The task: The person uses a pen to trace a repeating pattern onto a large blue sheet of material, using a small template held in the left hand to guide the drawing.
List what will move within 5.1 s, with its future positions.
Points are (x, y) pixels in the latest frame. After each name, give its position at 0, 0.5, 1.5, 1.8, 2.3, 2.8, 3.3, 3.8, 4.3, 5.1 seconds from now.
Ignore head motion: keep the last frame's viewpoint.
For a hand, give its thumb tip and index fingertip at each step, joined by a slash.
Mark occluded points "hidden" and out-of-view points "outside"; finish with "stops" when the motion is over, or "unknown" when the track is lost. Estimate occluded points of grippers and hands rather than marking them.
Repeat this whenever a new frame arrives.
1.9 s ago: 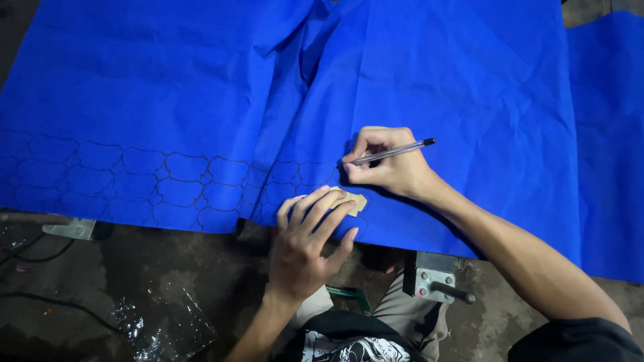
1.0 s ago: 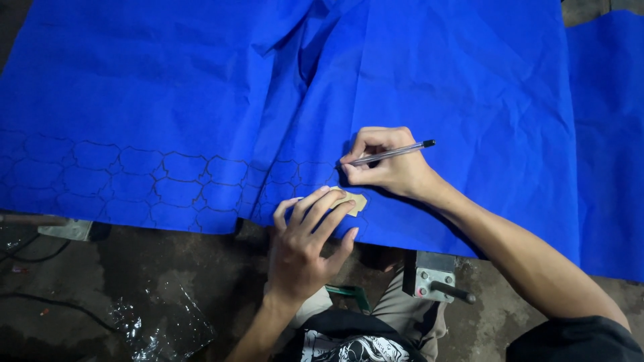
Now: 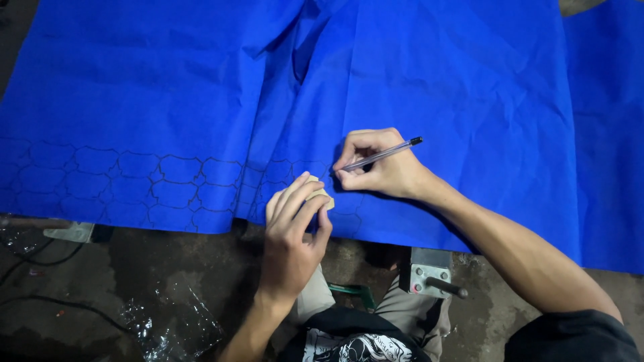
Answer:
clear ballpoint pen with black end: (378, 156) (380, 156) (380, 154) (380, 155) (380, 155) (379, 157) (379, 160) (378, 158) (394, 144) (383, 181)
small tan cardboard template: (319, 194) (319, 195) (318, 196) (318, 196) (318, 196) (317, 196) (317, 196) (316, 196) (315, 196) (332, 144)
left hand: (327, 206)/(331, 201) (331, 209)/(332, 204) (331, 209)/(330, 203) (331, 209)/(331, 203) (331, 209)/(330, 205) (331, 208)/(330, 204) (330, 208)/(329, 204) (329, 209)/(328, 205) (326, 208)/(324, 204) (340, 146)/(345, 129)
right hand: (333, 175)/(337, 168) (334, 175)/(340, 170) (331, 168)/(339, 164) (330, 171)/(338, 169) (332, 166)/(339, 166) (330, 173)/(341, 171) (330, 175)/(340, 174) (331, 170)/(340, 169) (346, 155)/(349, 146) (338, 201)/(338, 186)

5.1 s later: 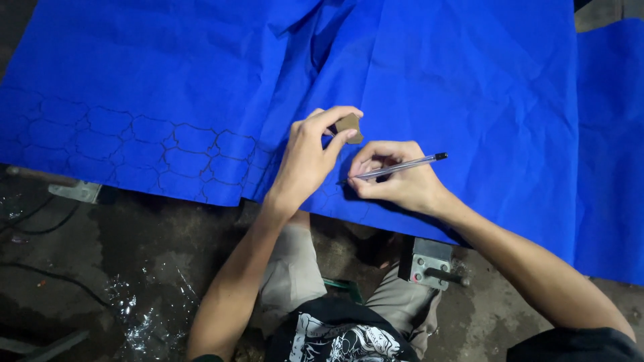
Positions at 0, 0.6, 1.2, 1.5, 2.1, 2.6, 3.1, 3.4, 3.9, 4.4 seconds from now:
small tan cardboard template: (348, 128) (330, 147) (329, 152) (329, 152) (327, 146) stops
left hand: (356, 130)/(363, 113) (332, 147)/(341, 122) (332, 151)/(336, 133) (330, 151)/(336, 133) stops
right hand: (349, 184)/(350, 170) (342, 183)/(346, 174) (342, 184)/(350, 179) (342, 183)/(351, 179) (340, 174)/(349, 172) (340, 175)/(351, 176) (341, 176)/(352, 176) (339, 181)/(353, 182) (339, 180)/(356, 184) (340, 175)/(356, 179)

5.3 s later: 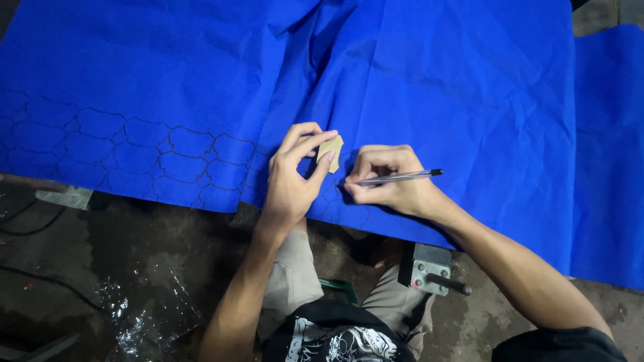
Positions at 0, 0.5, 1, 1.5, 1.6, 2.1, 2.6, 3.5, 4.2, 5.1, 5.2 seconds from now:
clear ballpoint pen with black end: (391, 178) (391, 178) (389, 198) (387, 201) stops
right hand: (341, 186)/(358, 189) (343, 181)/(361, 186) (336, 212)/(349, 210) (335, 214)/(350, 214) (334, 216)/(351, 215) (334, 215)/(352, 216) (334, 215)/(354, 216) (336, 208)/(350, 210) (335, 204)/(353, 209) (335, 210)/(355, 214) (335, 214)/(355, 218)

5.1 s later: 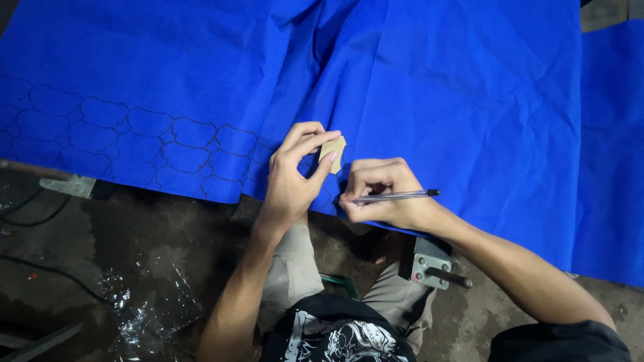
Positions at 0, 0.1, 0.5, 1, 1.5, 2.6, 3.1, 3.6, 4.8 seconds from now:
clear ballpoint pen with black end: (388, 196) (389, 198) (389, 198) (388, 198) (389, 196) (389, 194) (426, 160) (442, 203) (442, 219)
small tan cardboard template: (332, 154) (333, 153) (333, 153) (333, 154) (333, 153) (332, 154) (335, 158) (396, 201) (398, 217)
left hand: (332, 152)/(339, 133) (333, 152)/(340, 134) (333, 152)/(340, 134) (333, 151)/(339, 134) (331, 151)/(340, 134) (330, 151)/(337, 133) (339, 158)/(341, 136) (393, 186)/(388, 188) (383, 232)/(385, 201)
right hand: (337, 202)/(356, 206) (337, 206)/(356, 211) (337, 209)/(360, 213) (337, 204)/(358, 209) (335, 199)/(357, 204) (336, 194)/(358, 201) (381, 148)/(387, 158) (393, 210)/(396, 192) (401, 231)/(396, 209)

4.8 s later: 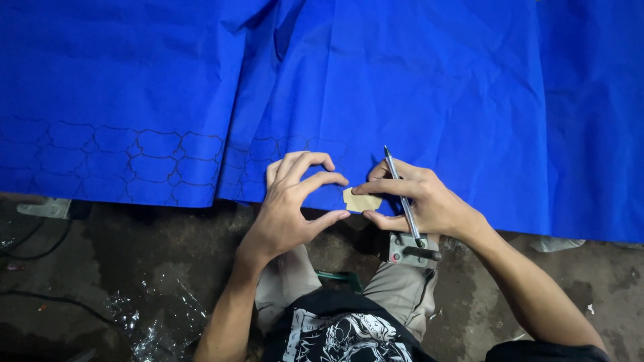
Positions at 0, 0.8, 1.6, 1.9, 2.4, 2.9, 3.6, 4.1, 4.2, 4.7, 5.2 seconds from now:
clear ballpoint pen with black end: (402, 196) (401, 197) (402, 197) (402, 196) (402, 196) (402, 197) (413, 193) (418, 199) stops
left hand: (348, 216)/(347, 186) (347, 218)/(347, 188) (345, 217)/(348, 189) (345, 219)/(347, 181) (348, 221)/(348, 191) (347, 217)/(348, 191) (352, 215)/(349, 193) (353, 215)/(350, 192) (354, 216)/(351, 193) (362, 208)/(354, 196) (365, 211)/(352, 189)
right hand: (365, 213)/(357, 193) (363, 214)/(356, 194) (365, 213)/(357, 194) (364, 215)/(358, 195) (364, 215)/(358, 195) (365, 215)/(357, 194) (370, 214)/(366, 190) (379, 213)/(374, 197) stops

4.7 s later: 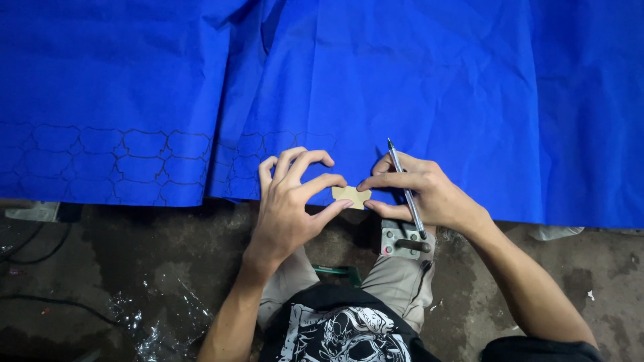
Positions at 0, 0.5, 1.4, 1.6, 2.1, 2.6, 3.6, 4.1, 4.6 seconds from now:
clear ballpoint pen with black end: (406, 189) (406, 189) (408, 187) (447, 176) (431, 188) (426, 195) (429, 199) (429, 197) (428, 208)
left hand: (350, 202)/(342, 190) (353, 205)/(340, 183) (352, 200)/(350, 194) (355, 199)/(357, 198) stops
right hand: (368, 204)/(362, 189) (367, 204)/(361, 188) (369, 201)/(363, 185) (428, 156)/(411, 150) (379, 204)/(383, 199) (375, 203)/(389, 206) (380, 203)/(402, 209) (377, 202)/(399, 208) (377, 206)/(401, 214)

